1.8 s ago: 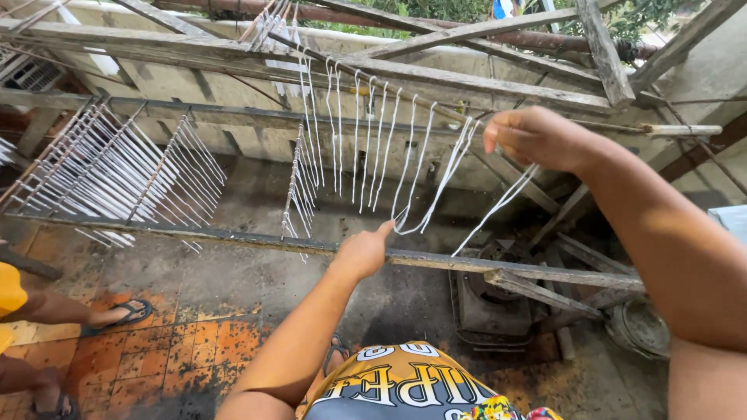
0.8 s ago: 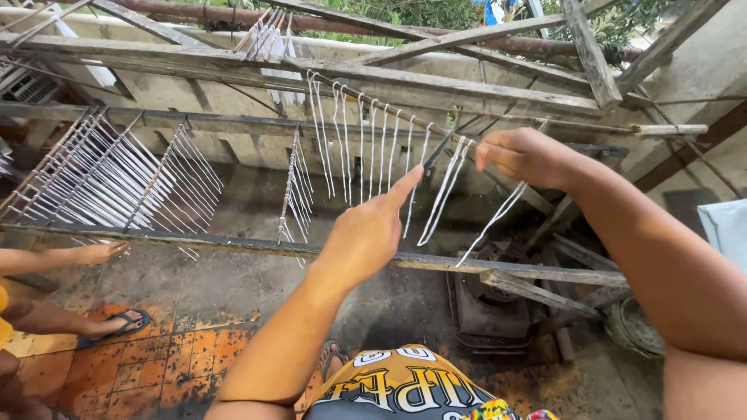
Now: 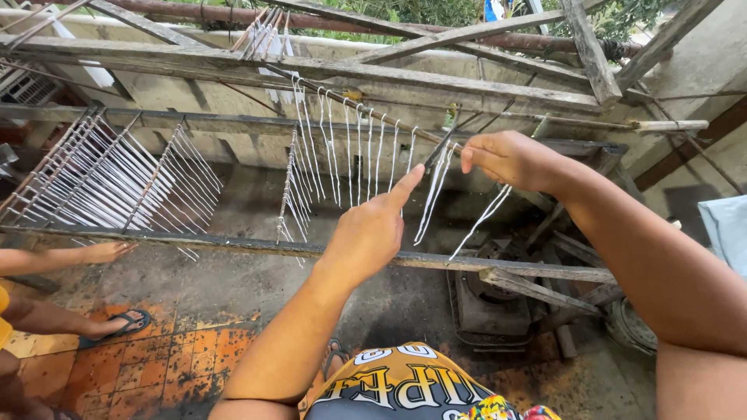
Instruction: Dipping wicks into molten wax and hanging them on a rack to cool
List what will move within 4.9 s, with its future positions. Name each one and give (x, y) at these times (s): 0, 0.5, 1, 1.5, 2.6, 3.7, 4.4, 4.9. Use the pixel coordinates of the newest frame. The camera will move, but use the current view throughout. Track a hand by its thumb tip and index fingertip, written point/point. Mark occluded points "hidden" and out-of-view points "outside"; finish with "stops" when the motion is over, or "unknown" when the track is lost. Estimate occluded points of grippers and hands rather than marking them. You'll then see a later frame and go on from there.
knife: (437, 152) (415, 153) (421, 174) (410, 230) (457, 98) (409, 94) (400, 107) (423, 114)
rod with evenly spread white wicks: (381, 135) (379, 137) (379, 136) (386, 126) (347, 129) (332, 142) (341, 140) (355, 142)
left hand: (392, 215)/(419, 167) (376, 220)/(398, 171) (385, 218)/(410, 185) (386, 259)/(404, 235) (412, 153)/(410, 156) (389, 159)/(408, 151) (386, 167)/(416, 151) (399, 173)/(426, 158)
right hand: (468, 153)/(469, 173) (467, 154)/(470, 175) (466, 152)/(468, 173) (474, 140)/(475, 163) (461, 160)/(458, 180) (481, 182)/(483, 194) stops

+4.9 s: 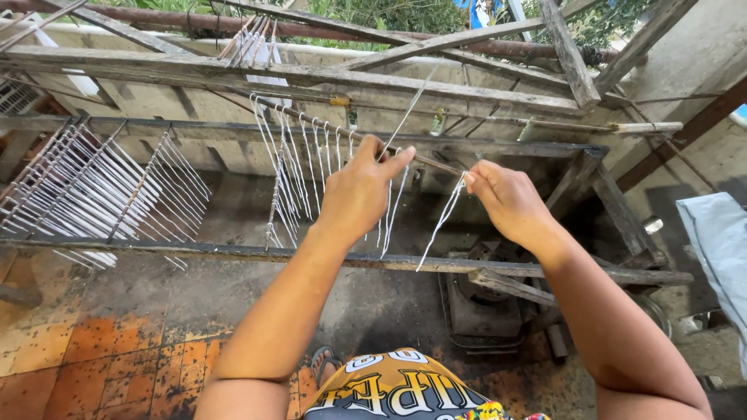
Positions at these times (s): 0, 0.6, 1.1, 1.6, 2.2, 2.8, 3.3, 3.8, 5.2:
knife: (407, 114) (422, 132) (363, 117) (407, 114) (389, 177) (417, 198) (411, 230) (381, 255) (382, 145)
rod with evenly spread white wicks: (341, 142) (352, 143) (332, 140) (331, 145) (338, 136) (354, 121) (360, 110) (380, 85) (339, 131)
left hand: (385, 172)/(411, 157) (443, 189)/(440, 184) (398, 173)/(394, 176) (431, 181)/(417, 176) (393, 212)/(389, 172) (386, 239)/(405, 207) (381, 264)/(398, 242) (361, 275)/(377, 258) (385, 168)/(392, 154)
right hand: (470, 179)/(469, 189) (455, 175)/(451, 186) (454, 175)/(451, 188) (448, 175)/(445, 188) (453, 163)/(456, 179) (464, 147)/(466, 166) (472, 135)/(475, 159) (492, 99)/(496, 129) (465, 152)/(466, 174)

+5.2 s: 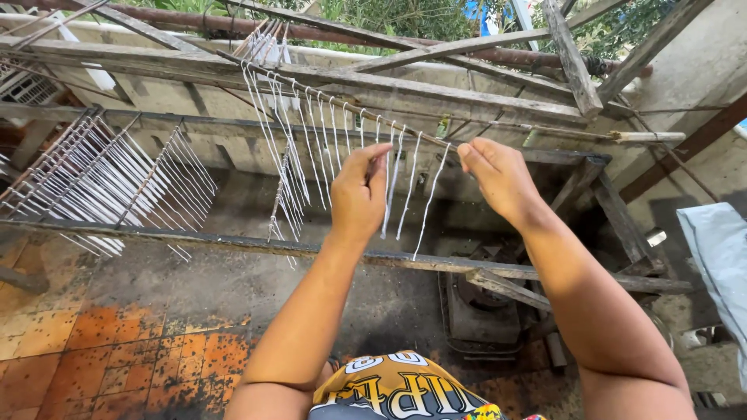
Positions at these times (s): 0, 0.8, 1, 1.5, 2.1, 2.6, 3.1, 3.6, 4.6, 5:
knife: (384, 140) (334, 131) (179, 77) (235, 104) (255, 99) (286, 106) (317, 129) (323, 137) (369, 147) (300, 138)
rod with evenly spread white wicks: (344, 126) (367, 147) (358, 147) (384, 169) (394, 150) (411, 156) (414, 157) (404, 164) (398, 166) (391, 161)
left hand: (387, 163)/(393, 149) (355, 157)/(362, 164) (218, 114)/(223, 102) (241, 129)/(244, 126) (283, 139)/(274, 132) (301, 144)/(292, 134) (294, 160)/(302, 125) (310, 163)/(321, 134) (345, 179)/(356, 137) (336, 170)/(323, 124)
right hand: (464, 151)/(465, 172) (475, 155)/(480, 179) (493, 140)/(511, 168) (528, 143)/(555, 175) (546, 136)/(568, 168) (569, 135)/(588, 171) (573, 139)/(593, 175) (558, 141)/(579, 178) (547, 147)/(570, 180) (544, 142)/(569, 179)

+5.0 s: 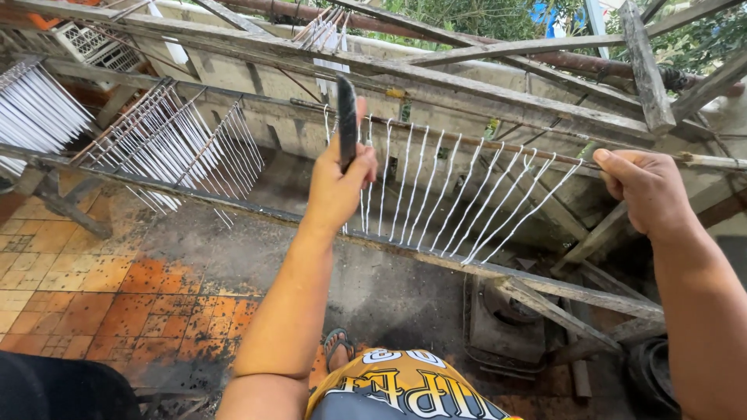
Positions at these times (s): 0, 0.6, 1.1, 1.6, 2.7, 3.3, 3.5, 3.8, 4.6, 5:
knife: (347, 119) (404, 135) (439, 141) (444, 132) (454, 125) (449, 126) (493, 149) (527, 160) (259, 65) (251, 96)
rod with evenly spread white wicks: (432, 154) (429, 153) (405, 140) (395, 138) (387, 120) (379, 119) (374, 124) (374, 128) (385, 121) (358, 129)
left hand: (377, 155)/(370, 108) (404, 175)/(404, 123) (430, 180)/(437, 125) (433, 179)/(440, 122) (468, 158)/(460, 153) (452, 152)/(442, 142) (465, 168)/(477, 132) (476, 182)/(501, 138) (235, 93)/(241, 71) (223, 120)/(225, 109)
right hand: (598, 151)/(620, 193) (583, 148)/(606, 188) (569, 141)/(592, 179) (557, 136)/(579, 173) (537, 133)/(544, 167) (527, 131)/(532, 165) (522, 140)/(524, 166) (513, 134)/(525, 166) (524, 97)/(548, 125) (503, 96)/(511, 111)

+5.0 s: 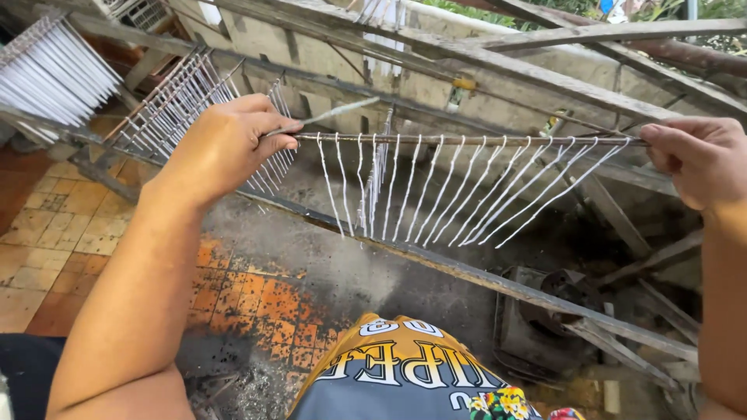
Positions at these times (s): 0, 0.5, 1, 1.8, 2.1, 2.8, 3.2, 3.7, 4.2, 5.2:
knife: (330, 113) (218, 65) (168, 18) (223, 157) (224, 164) (225, 163) (223, 161) (217, 162) (334, 186) (334, 154)
rod with evenly spread white wicks: (455, 159) (391, 88) (296, 29) (267, 127) (260, 134) (259, 132) (257, 133) (256, 137) stops
rod with clumped white wicks: (377, 175) (377, 175) (377, 175) (377, 175) (377, 175) (377, 175) (377, 175) (377, 175) (377, 175) (386, 122)
left hand: (296, 144)/(297, 128) (217, 102)/(221, 90) (182, 61)/(177, 61) (223, 171)/(215, 175) (224, 181)/(217, 185) (227, 180)/(218, 182) (227, 181)/(217, 183) (226, 178)/(215, 183) (332, 209)/(330, 212) (320, 176)/(319, 181)
right hand: (645, 127)/(650, 147) (656, 42)/(633, 53) (584, 123)/(560, 132) (449, 168)/(435, 177) (439, 172)/(425, 181) (437, 171)/(423, 180) (437, 171)/(422, 181) (435, 174)/(420, 183) (449, 178)/(434, 185) (526, 116)/(514, 119)

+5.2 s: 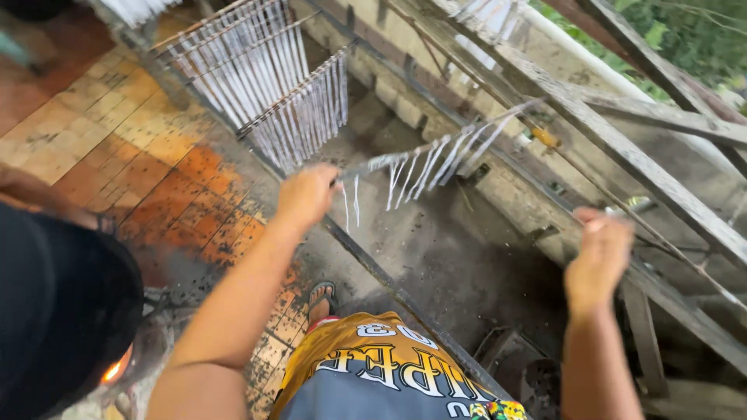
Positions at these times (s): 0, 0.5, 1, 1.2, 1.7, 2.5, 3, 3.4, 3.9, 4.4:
knife: (364, 168) (236, 132) outside outside outside (165, 102) (331, 146) (338, 174) stops
rod with clumped white wicks: (438, 152) (404, 119) (143, 321) outside outside (302, 96) (405, 151) (385, 167) (377, 164) (381, 159)
left hand: (339, 186)/(336, 190) (172, 166)/(178, 143) outside outside outside (110, 165)/(90, 145) (310, 178)/(307, 178) (329, 205)/(326, 203) (326, 202)/(324, 198) (333, 202)/(324, 197)

